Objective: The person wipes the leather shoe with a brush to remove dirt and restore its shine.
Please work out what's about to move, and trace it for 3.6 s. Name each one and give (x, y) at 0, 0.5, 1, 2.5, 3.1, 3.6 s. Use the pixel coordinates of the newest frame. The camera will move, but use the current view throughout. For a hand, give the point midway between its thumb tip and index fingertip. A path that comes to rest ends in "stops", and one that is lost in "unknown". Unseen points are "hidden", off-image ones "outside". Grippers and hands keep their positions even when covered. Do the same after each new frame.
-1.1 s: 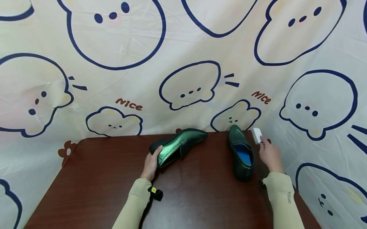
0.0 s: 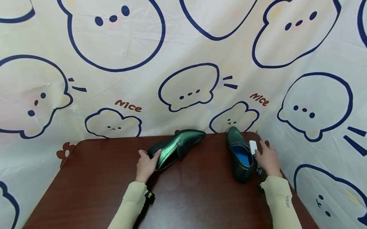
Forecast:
green leather loafer: (178, 148) (179, 147) (177, 145) (196, 155) (214, 153) (220, 155)
left hand: (151, 152) (161, 155) (161, 155) (185, 166) (204, 165) (211, 170)
right hand: (254, 145) (215, 133) (177, 155) (200, 148) (218, 146) (222, 145)

